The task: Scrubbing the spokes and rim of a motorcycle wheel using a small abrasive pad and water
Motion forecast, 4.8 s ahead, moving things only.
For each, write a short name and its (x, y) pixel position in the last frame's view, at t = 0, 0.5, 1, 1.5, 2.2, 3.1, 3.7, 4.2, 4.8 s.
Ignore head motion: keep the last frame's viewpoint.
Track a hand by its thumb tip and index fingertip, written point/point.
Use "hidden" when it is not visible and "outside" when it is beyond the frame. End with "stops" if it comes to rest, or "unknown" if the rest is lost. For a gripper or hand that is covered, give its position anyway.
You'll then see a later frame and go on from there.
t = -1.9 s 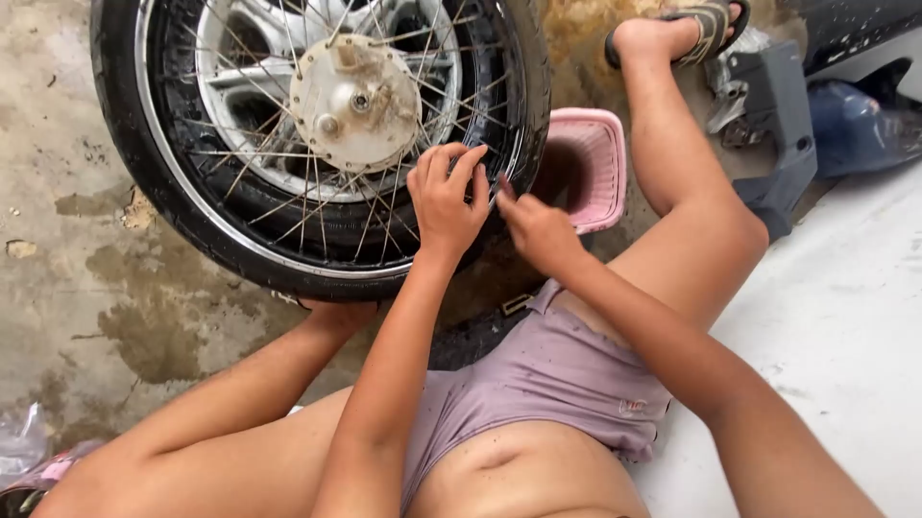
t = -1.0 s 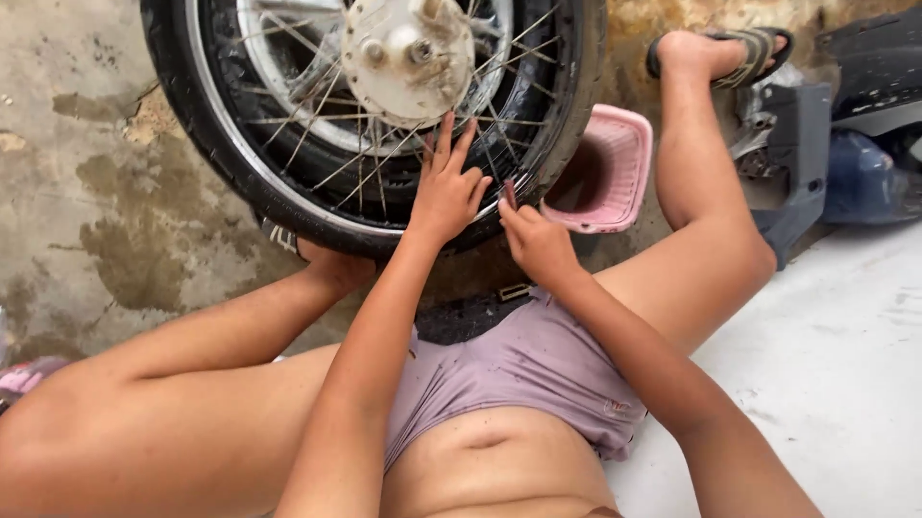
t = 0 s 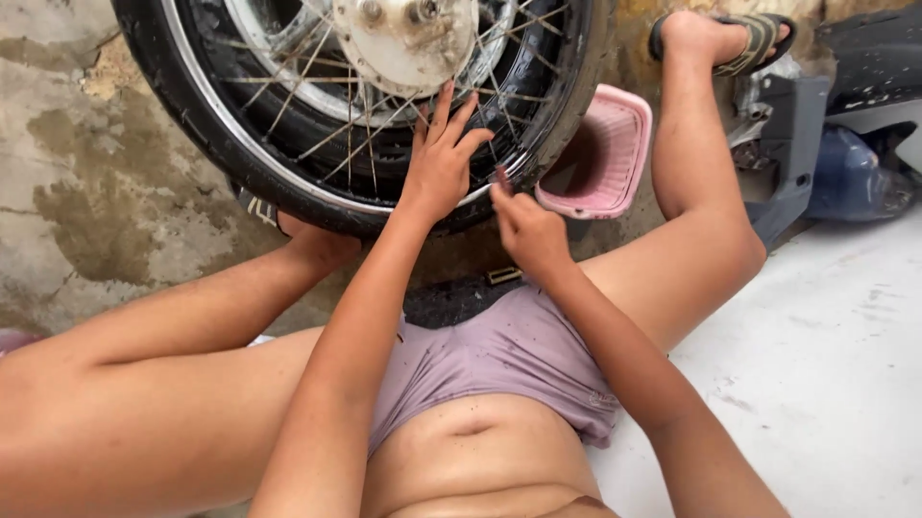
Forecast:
small reddish-brown abrasive pad: (501, 180) (493, 191) (495, 191) (514, 174) (515, 176) (486, 194) (491, 179) (495, 182) (540, 145)
left hand: (464, 151)/(482, 137) (461, 151)/(481, 139) (461, 155)/(483, 134) (457, 154)/(476, 128) (458, 155)/(476, 130) (477, 151)/(484, 116) (472, 147)/(484, 114) (476, 149)/(480, 117) (481, 153)/(481, 126)
right hand: (504, 211)/(492, 186) (493, 220)/(483, 201) (493, 222)/(484, 198) (505, 202)/(500, 181) (501, 206)/(501, 181) (477, 224)/(472, 201) (488, 217)/(480, 194) (489, 213)/(483, 190) (525, 170)/(522, 152)

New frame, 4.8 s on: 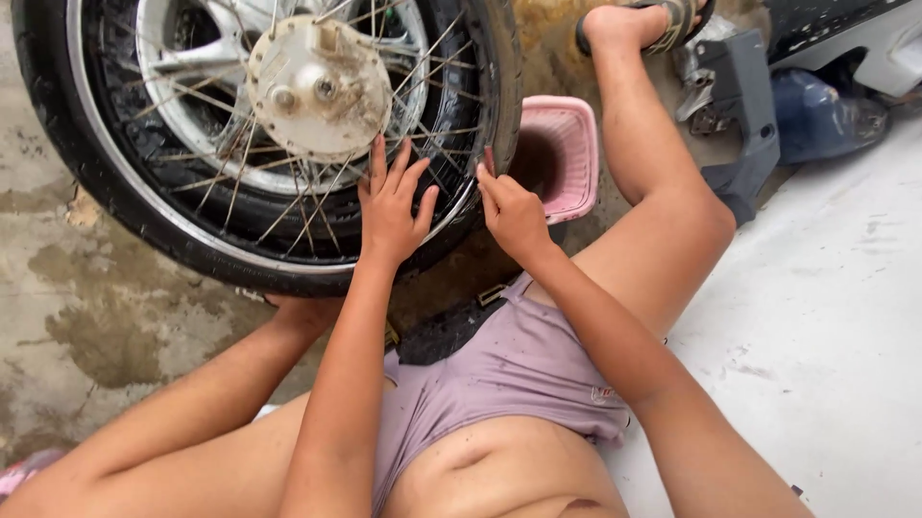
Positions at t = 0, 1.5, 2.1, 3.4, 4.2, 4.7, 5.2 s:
small reddish-brown abrasive pad: (488, 160) (477, 139) (475, 129) (475, 131) (457, 172) (465, 175) (478, 171)
right hand: (482, 187)/(474, 171) (487, 172)/(471, 157) (501, 160)/(479, 145) (475, 181)/(467, 148) (456, 230)/(445, 188) (456, 227)/(452, 180) (449, 214)/(466, 170)

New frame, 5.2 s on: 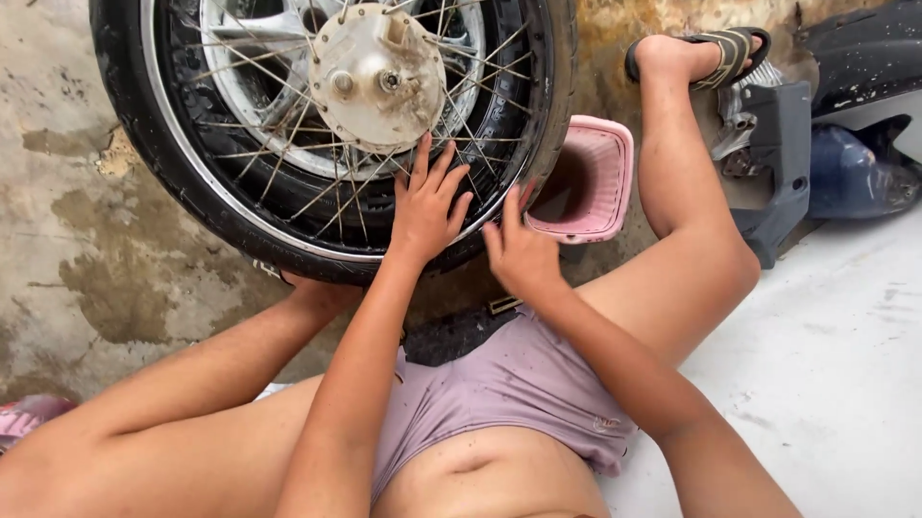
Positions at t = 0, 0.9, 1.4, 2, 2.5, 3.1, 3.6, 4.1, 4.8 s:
small reddish-brown abrasive pad: (524, 193) (511, 202) (530, 175) (501, 153) (460, 193) hidden hidden hidden hidden
left hand: (471, 189)/(467, 165) (465, 190)/(463, 165) (459, 183)/(464, 177) (500, 78)/(501, 46) (514, 65)/(502, 42) (474, 154)/(477, 117) (451, 173)/(473, 128) (448, 184)/(477, 140) (466, 159)/(485, 130)
right hand: (487, 230)/(512, 189) (464, 250)/(500, 202) (483, 206)/(520, 169) (451, 194)/(493, 152) (418, 223)/(456, 190) (452, 195)/(500, 157) (445, 222)/(487, 176) (451, 211)/(493, 168) (447, 237)/(480, 193)

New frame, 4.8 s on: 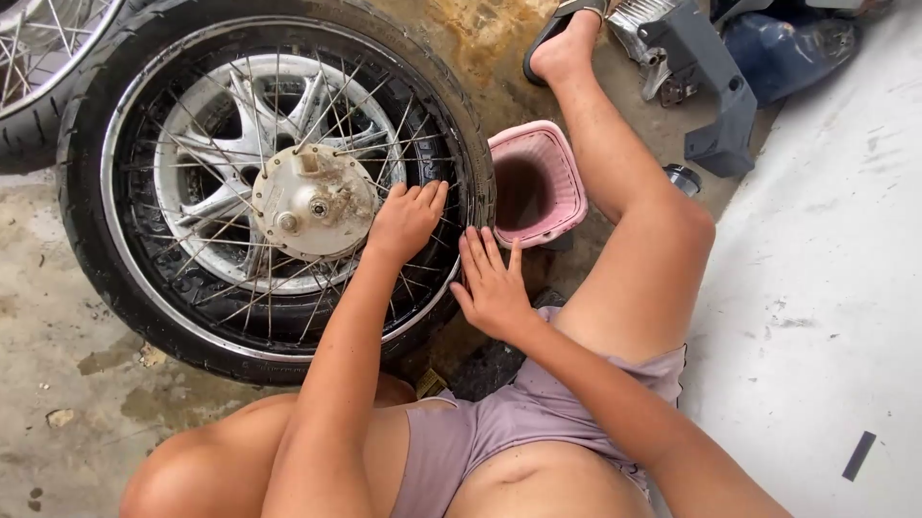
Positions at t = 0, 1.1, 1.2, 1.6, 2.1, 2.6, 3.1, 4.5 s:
left hand: (441, 208)/(444, 179) (430, 207)/(444, 181) (432, 208)/(445, 182) (434, 212)/(451, 182) (437, 220)/(441, 178) (440, 227)/(440, 170) (445, 226)/(429, 162) (441, 224)/(434, 165)
right hand: (452, 285)/(461, 237) (443, 272)/(462, 221) (443, 274)/(461, 225) (452, 267)/(461, 221) (446, 238)/(460, 191) (443, 208)/(452, 160) (436, 184)/(444, 135) (446, 220)/(457, 173)

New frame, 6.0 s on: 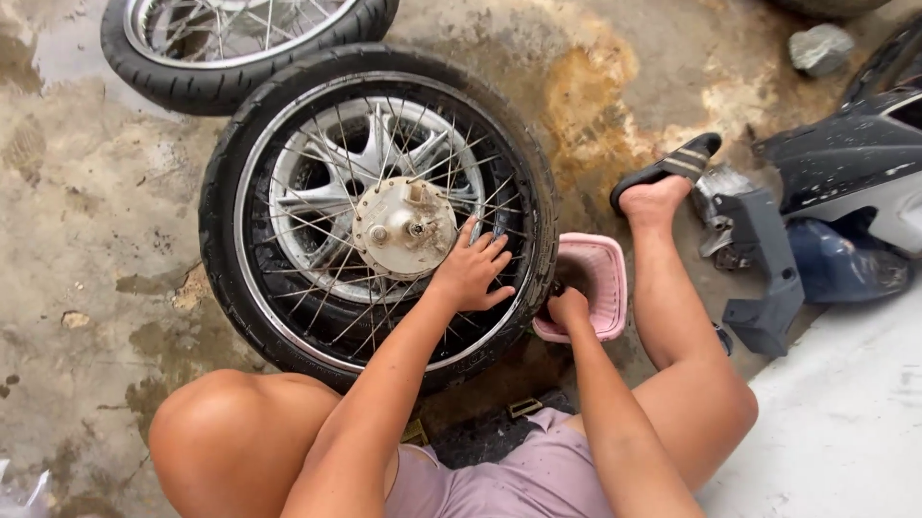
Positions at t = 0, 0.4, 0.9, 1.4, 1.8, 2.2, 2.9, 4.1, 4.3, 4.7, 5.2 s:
small reddish-brown abrasive pad: (556, 289) (580, 275) (545, 282) (552, 260) (549, 256) (554, 262) (554, 233) (538, 288) (557, 252) (556, 255) (543, 260)
right hand: (552, 299)/(561, 297) (581, 279)/(584, 270) (547, 267)/(545, 261) (549, 223)/(590, 207) (532, 231)/(567, 197) (535, 244)/(570, 205) (534, 214)/(589, 183) (525, 276)/(572, 241) (545, 236)/(595, 207) (547, 235)/(597, 208) (532, 253)/(587, 231)

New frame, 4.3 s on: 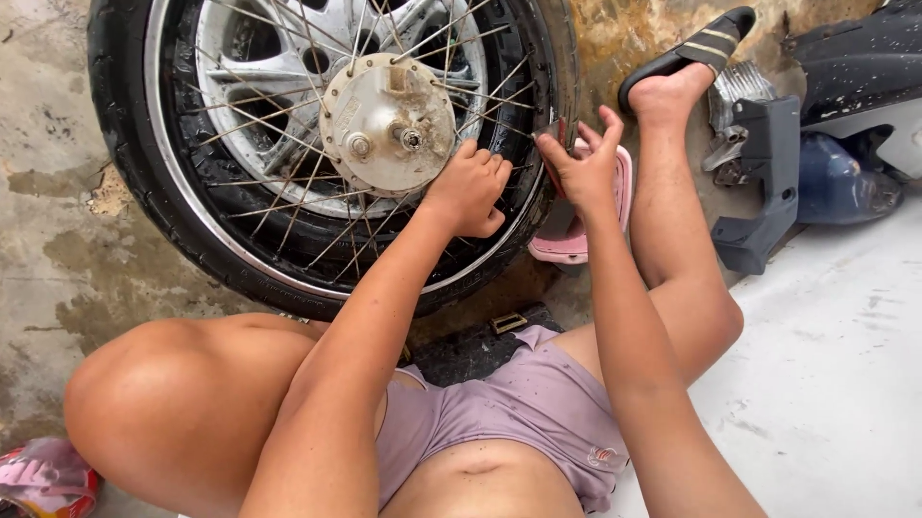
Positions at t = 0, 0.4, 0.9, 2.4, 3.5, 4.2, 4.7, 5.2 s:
small reddish-brown abrasive pad: (553, 163) (551, 166) (538, 171) (523, 224) (538, 205) (532, 213) (546, 186) (523, 216)
left hand: (492, 206)/(498, 168) (493, 206)/(500, 168) (499, 197)/(499, 168) (501, 192)/(505, 154) (503, 188)/(503, 158) (509, 183)/(503, 161) stops
right hand: (543, 142)/(604, 110) (545, 141)/(606, 112) (527, 163)/(590, 139) (528, 193)/(566, 186) (534, 183)/(575, 179) (522, 205)/(570, 194) (534, 172)/(581, 167) (505, 198)/(560, 182)

